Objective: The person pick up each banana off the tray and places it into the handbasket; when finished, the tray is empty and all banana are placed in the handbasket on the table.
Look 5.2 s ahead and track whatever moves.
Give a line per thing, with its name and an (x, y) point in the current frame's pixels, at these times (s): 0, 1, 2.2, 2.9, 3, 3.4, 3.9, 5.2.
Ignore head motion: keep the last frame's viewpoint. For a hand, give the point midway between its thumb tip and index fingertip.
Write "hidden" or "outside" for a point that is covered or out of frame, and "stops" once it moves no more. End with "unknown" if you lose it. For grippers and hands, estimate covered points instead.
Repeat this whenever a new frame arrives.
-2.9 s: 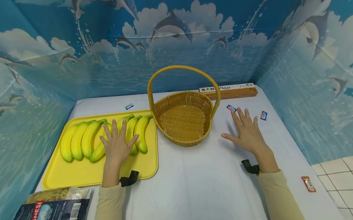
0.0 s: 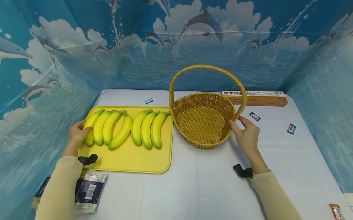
yellow banana: (90, 124) (141, 105) (206, 121) (207, 123) stops
left hand: (93, 123) (145, 105) (212, 117) (214, 120) (214, 119) (200, 111) (116, 99) (103, 118)

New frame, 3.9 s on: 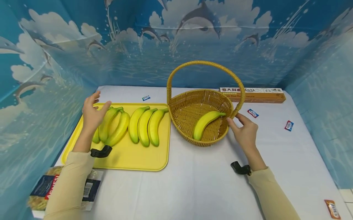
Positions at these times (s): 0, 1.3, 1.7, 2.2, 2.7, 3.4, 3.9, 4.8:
yellow banana: (96, 136) (96, 121) (96, 109) (152, 111) (192, 98) (197, 109) (199, 113) (197, 114)
left hand: (112, 96) (99, 116) (101, 105) (157, 107) (198, 95) (205, 106) (206, 109) (108, 95)

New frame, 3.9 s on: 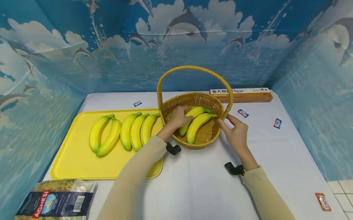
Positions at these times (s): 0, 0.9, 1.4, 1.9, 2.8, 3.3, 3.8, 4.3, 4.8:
yellow banana: (95, 131) (95, 131) (95, 131) (96, 130) (165, 109) (181, 103) (182, 105) (181, 110) (177, 112)
left hand: (198, 111) (97, 102) (97, 115) (101, 123) (172, 107) (188, 100) (189, 103) (190, 102) (167, 104)

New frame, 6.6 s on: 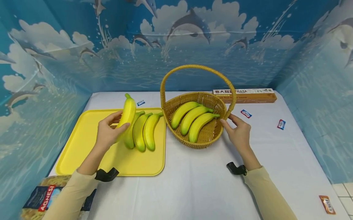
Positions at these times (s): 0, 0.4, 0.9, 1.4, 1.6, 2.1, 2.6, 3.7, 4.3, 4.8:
yellow banana: (127, 116) (185, 117) (209, 118) (211, 127) stops
yellow banana: (129, 136) (129, 136) (129, 136) (129, 136) (129, 136) (129, 136) (129, 136) (128, 126) (155, 114) (187, 109)
left hand: (133, 117) (187, 120) (214, 118) (216, 124) (214, 124) (166, 114) (123, 113) (131, 121) (160, 110) (194, 106)

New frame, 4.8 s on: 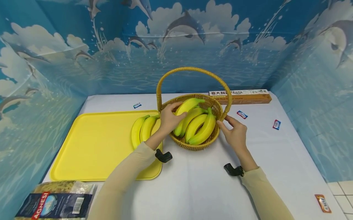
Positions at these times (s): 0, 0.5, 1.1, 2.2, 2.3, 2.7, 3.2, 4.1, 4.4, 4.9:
yellow banana: (183, 110) (190, 118) stops
yellow banana: (136, 132) (136, 132) (136, 132) (136, 132) (136, 132) (135, 134) (127, 126) (175, 103) (180, 106) (185, 109)
left hand: (190, 107) (198, 113) (197, 111) (133, 121) (135, 123) (141, 127) (131, 123) (180, 102) (187, 103) (192, 107)

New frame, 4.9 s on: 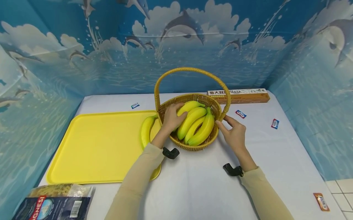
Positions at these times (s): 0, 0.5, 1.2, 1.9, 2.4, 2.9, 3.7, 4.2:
yellow banana: (146, 131) (146, 131) (146, 131) (146, 131) (145, 133) (139, 130) (166, 119) (192, 114)
left hand: (191, 108) (191, 107) (143, 109) (134, 117) (150, 126) (143, 123) (172, 110) (198, 107)

